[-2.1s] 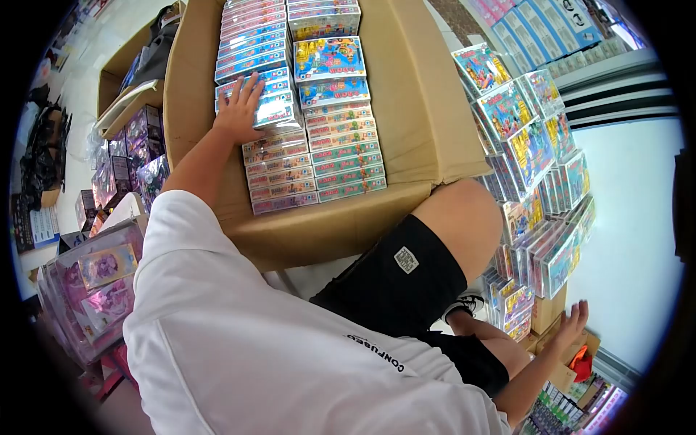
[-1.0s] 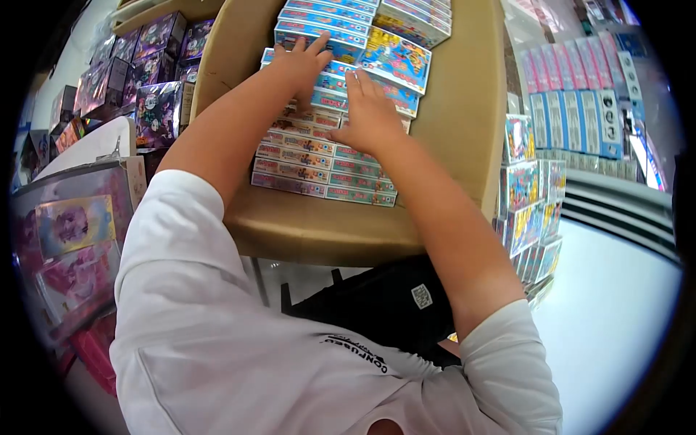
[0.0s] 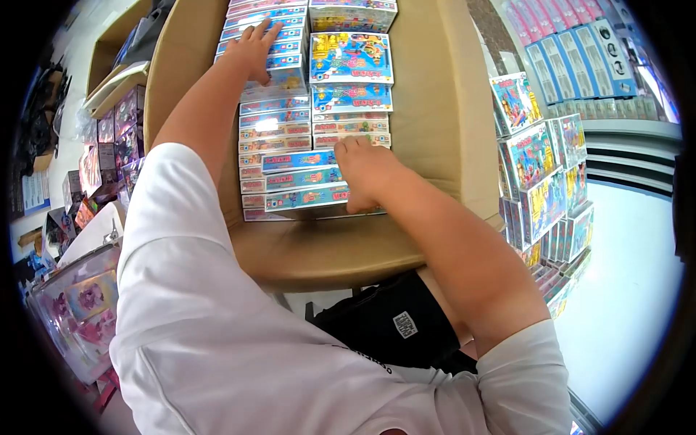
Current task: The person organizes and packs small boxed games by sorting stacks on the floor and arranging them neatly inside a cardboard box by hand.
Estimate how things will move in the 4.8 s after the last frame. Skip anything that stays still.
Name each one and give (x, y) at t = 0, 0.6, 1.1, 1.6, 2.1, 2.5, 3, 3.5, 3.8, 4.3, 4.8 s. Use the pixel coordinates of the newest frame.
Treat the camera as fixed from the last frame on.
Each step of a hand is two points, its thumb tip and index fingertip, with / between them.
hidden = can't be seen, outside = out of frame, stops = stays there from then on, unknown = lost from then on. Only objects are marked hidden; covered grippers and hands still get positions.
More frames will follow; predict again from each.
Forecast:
stack of teal dragon game boxes: (310, 179) (303, 201) (302, 168) (575, 351) outside (508, 419) (499, 366) (499, 356) stops
stack of blue game boxes: (263, 54) (262, 78) (264, 69) (264, 56) (618, 136) (517, 380) (505, 363) (505, 333) stops
left hand: (260, 80)/(279, 24) (262, 103)/(283, 51) (264, 91)/(282, 45) (267, 73)/(261, 27) unknown
right hand: (354, 197)/(345, 152) (334, 222)/(293, 168) (343, 197)/(297, 134) (560, 384)/(591, 344) outside (507, 427)/(512, 413) (499, 373)/(497, 364) (500, 365)/(499, 356) (500, 363)/(501, 354) (502, 366)/(504, 356) (504, 367)/(505, 361)

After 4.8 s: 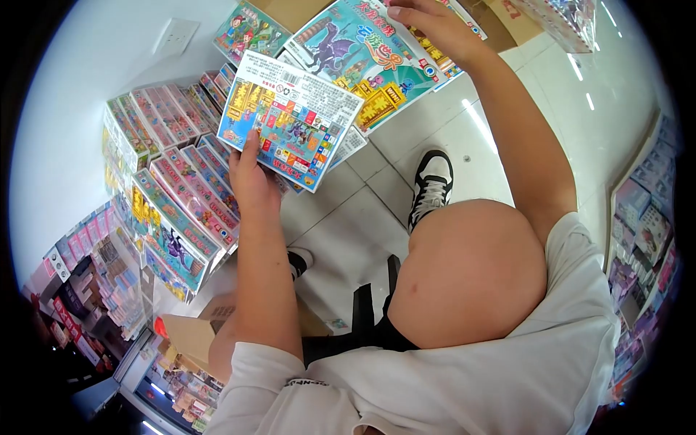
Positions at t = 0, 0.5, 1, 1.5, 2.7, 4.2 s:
stack of blue game boxes: (290, 120) (219, 132) (275, 128) (269, 144) hidden hidden
single blue game box: hidden hidden hidden hidden (242, 398) (263, 351)
left hand: (249, 134)/(252, 123) (236, 184)/(190, 176) (293, 204)/(275, 165) (258, 373)/(243, 361) (300, 390)/(296, 390) (277, 342)/(279, 345)
right hand: (393, 12)/outside (408, 19)/(373, 41) (314, 115)/(305, 73) (307, 145)/(319, 88) (266, 196)/(240, 191) (268, 385)/(249, 378)

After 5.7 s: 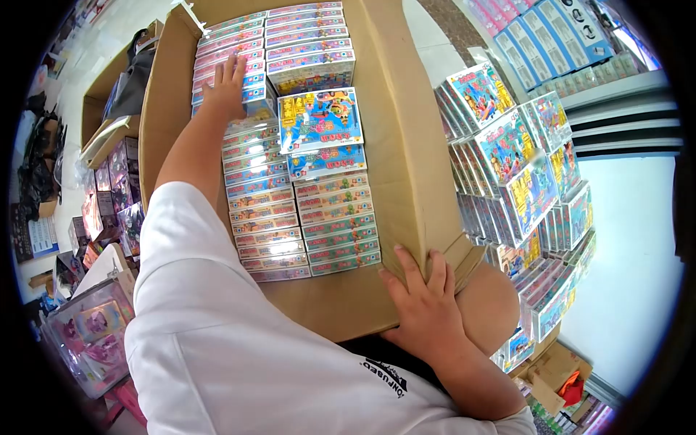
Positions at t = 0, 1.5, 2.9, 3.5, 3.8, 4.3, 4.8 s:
stack of pink game boxes: (231, 89) (407, 182) (321, 143) (546, 377) (539, 419) (518, 382) (516, 368)
stack of pink game boxes: (229, 63) (229, 63) (247, 64) (550, 299) (541, 391) (528, 402) (523, 392)
left hand: (239, 116)/(245, 58) (310, 223)/(341, 241) (257, 91)/(231, 55) (538, 342)/(571, 284) (566, 396)/(568, 381) (520, 399)/(538, 406) (509, 389)/(525, 394)
right hand: (388, 327)/(388, 275) (475, 211)/(429, 173) (355, 190)/(410, 99) (550, 404)/(560, 367) (532, 434)/(539, 425) (518, 390)/(525, 386) (518, 378)/(523, 375)

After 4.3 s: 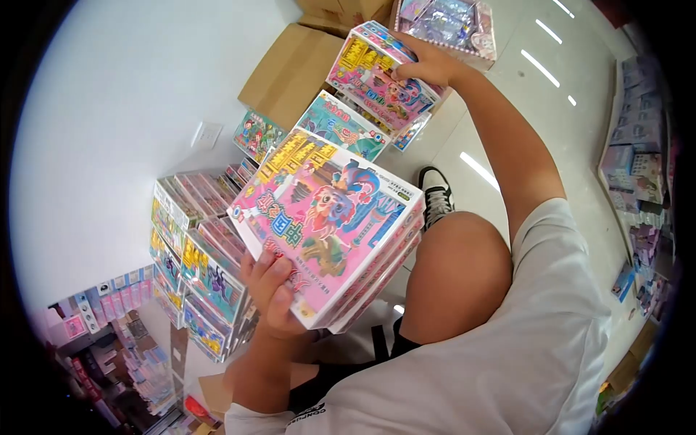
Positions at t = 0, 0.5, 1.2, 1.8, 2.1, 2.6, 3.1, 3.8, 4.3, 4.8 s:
stack of pink game boxes: (386, 78) (367, 93) stops
stack of pink game boxes: (328, 228) (343, 189) (345, 165) (261, 124) (185, 149) (225, 146) stops
left hand: (326, 283)/(280, 288) (353, 239)/(324, 232) (352, 216)/(347, 209) (255, 198)/(247, 171) (180, 157)/(202, 147) (236, 156)/(241, 162) (232, 155)/(242, 156) (222, 156)/(236, 149) (267, 211)/(239, 200) (344, 239)/(329, 216)
right hand: (398, 76)/(391, 35) (381, 79)/(378, 53) (387, 156)/(377, 149) (329, 110)/(323, 106) (210, 145)/(206, 112) (245, 152)/(236, 120) (247, 141)/(244, 117) (260, 142)/(245, 122) (342, 178)/(334, 173) (377, 203)/(362, 193)

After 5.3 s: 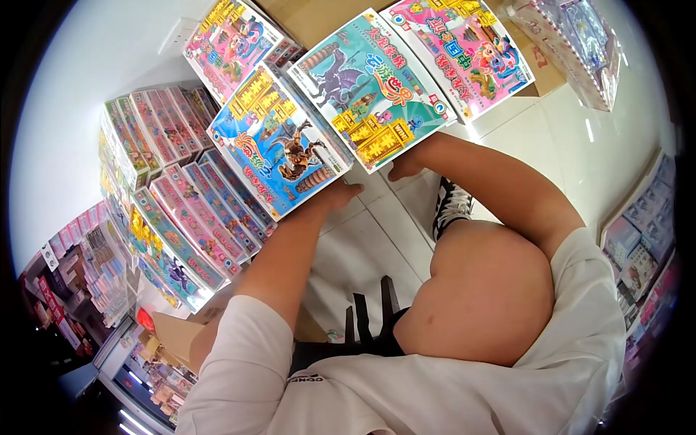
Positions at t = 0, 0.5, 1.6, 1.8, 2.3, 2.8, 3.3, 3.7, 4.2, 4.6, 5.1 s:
left hand: (359, 188)/(341, 159) (365, 185)/(344, 170) (241, 427)/(231, 425) (228, 406)/(222, 402) (268, 345)/(263, 346) (261, 339)/(265, 335) (221, 409)/(209, 397) (224, 394)/(212, 380) stops
right hand: (393, 176)/(394, 160) (413, 181)/(405, 157) (463, 352)/(461, 266) outside/(251, 426) (255, 415)/(240, 413) (246, 361)/(239, 353) (315, 190)/(314, 165) (304, 192)/(321, 166) (292, 174)/(305, 154) (279, 153)/(294, 134) (250, 158)/(256, 139)

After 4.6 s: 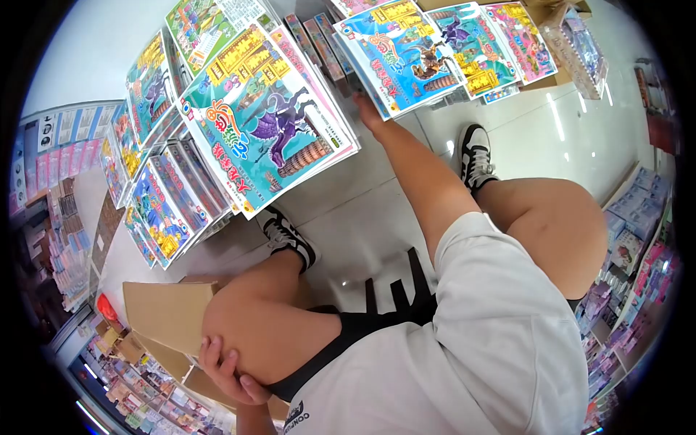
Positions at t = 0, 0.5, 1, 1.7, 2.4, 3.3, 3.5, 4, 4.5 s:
stack of purple game boxes: (189, 338) (189, 338) (189, 338) (189, 338) (186, 340) (188, 329) (195, 330) (206, 344) (220, 376)
left hand: (246, 376)/(231, 351) (245, 377)/(232, 352) (245, 379)/(233, 354) (235, 391)/(213, 391) (203, 345)/(188, 351) (200, 335)/(177, 333) (208, 335)/(187, 333) (223, 350)/(198, 349) (233, 383)/(205, 377)
right hand: (351, 93)/(362, 84) (348, 74)/(342, 69) (339, 56)/(340, 45) (401, 158)/(403, 154) (212, 385)/(180, 366) (203, 351)/(178, 342) stops

